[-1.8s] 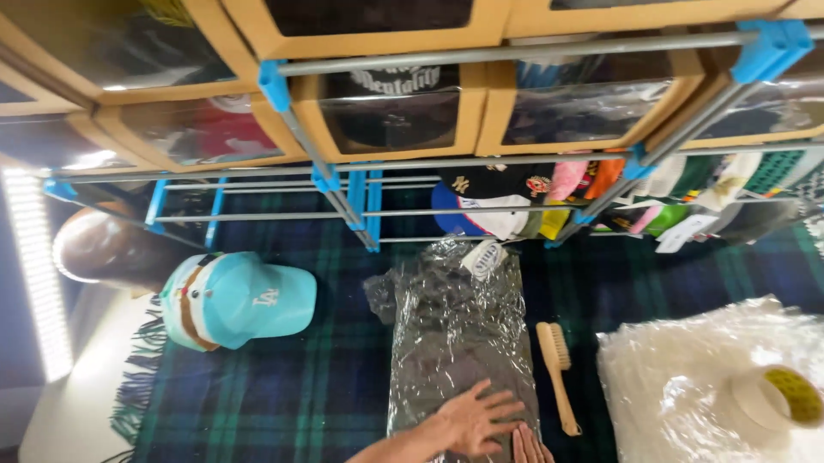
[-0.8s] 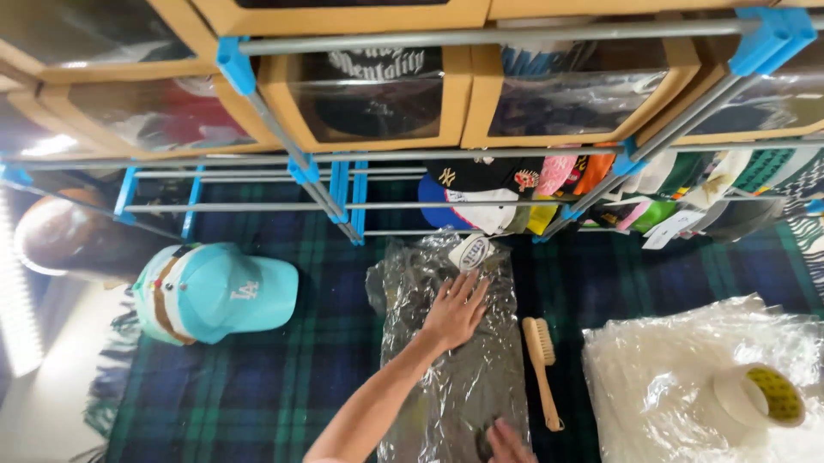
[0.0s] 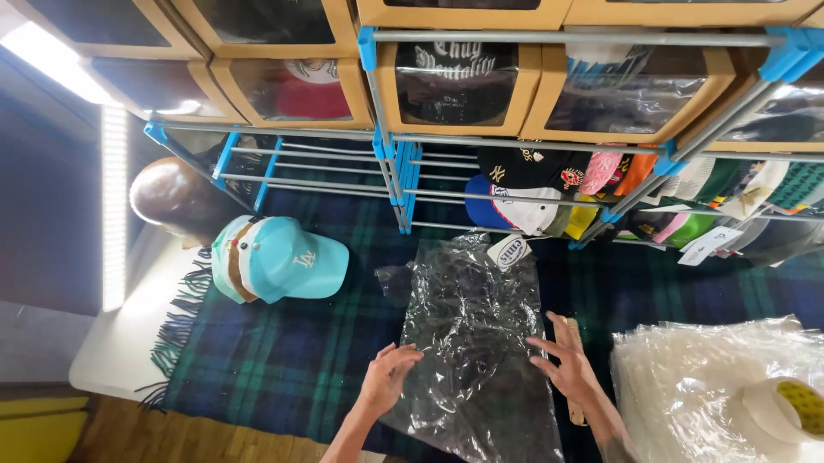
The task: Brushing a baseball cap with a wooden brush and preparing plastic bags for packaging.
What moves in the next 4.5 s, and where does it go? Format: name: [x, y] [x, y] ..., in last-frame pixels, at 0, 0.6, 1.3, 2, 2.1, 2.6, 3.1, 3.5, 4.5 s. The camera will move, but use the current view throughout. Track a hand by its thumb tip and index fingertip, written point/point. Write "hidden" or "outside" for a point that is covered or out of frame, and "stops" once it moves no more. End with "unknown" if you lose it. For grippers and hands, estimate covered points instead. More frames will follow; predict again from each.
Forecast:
large clear plastic bag: [476, 354] [475, 311] [477, 333] [473, 336] [474, 336] [475, 329] stops
small clear plastic scrap: [393, 280] [393, 280] [393, 280] [393, 293] [386, 262] [520, 338] [521, 337] [608, 291] outside
left hand: [410, 361]/[422, 355] [417, 332]/[421, 336] [419, 335]/[410, 337] [351, 291]/[356, 288] [334, 272]/[337, 273] [511, 362]/[514, 364] [511, 341]/[517, 340] [447, 318]/[417, 287] [713, 348]/[736, 326]
right hand: [532, 359]/[527, 337] [529, 350]/[522, 348] [531, 380]/[542, 372] [474, 366]/[484, 333] [474, 366]/[484, 333] [519, 320]/[523, 299] [521, 349]/[514, 329] [621, 292]/[616, 286] outside

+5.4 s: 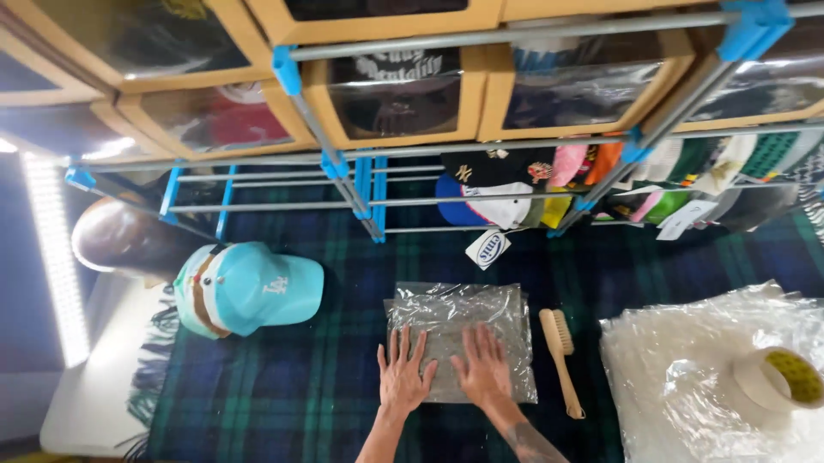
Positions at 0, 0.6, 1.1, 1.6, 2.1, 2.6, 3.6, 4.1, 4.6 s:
large clear plastic bag: [458, 340] [467, 323] [470, 327] [472, 330] [470, 331] [469, 328] [463, 372] stops
left hand: [438, 361]/[425, 329] [452, 317]/[453, 288] [455, 311]/[454, 283] [448, 298]/[445, 274] [455, 328]/[446, 300] [458, 336]/[450, 305] [413, 363]/[412, 362] [405, 364]/[400, 380] [400, 349]/[397, 372]
right hand: [452, 357]/[465, 325] [459, 304]/[476, 279] [495, 309]/[522, 291] [477, 331]/[495, 305] [465, 306]/[472, 281] [475, 317]/[487, 291] [506, 328]/[511, 329] [522, 342]/[525, 356] [529, 353]/[533, 367]

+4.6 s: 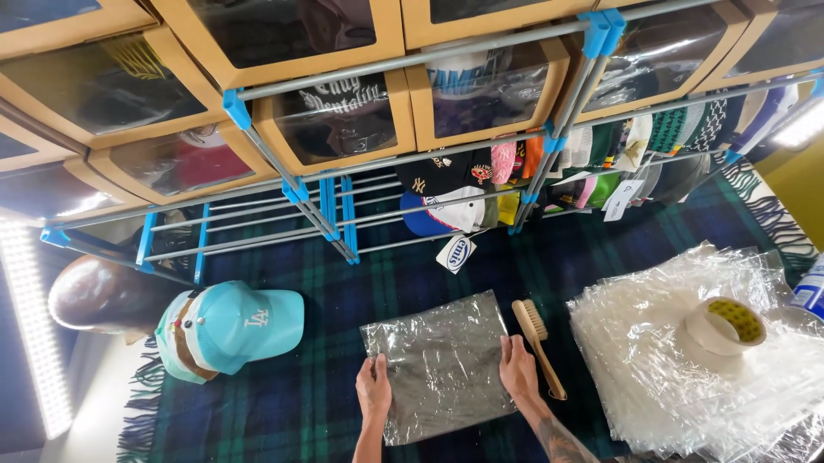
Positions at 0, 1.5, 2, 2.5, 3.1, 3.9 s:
large clear plastic bag: [440, 367] [726, 339] [723, 355] stops
roll of packing tape: [724, 328] outside [759, 325] stops
left hand: [379, 353]/[380, 376] [646, 295]/[644, 307] [697, 348]/[684, 305] [698, 380]/[664, 318] [650, 305]/[636, 264] [681, 375]/[647, 321]
right hand: [503, 338]/[509, 351] outside [753, 329]/[761, 301] [757, 344]/[777, 329] [783, 377]/[820, 406] [725, 365]/[738, 356]

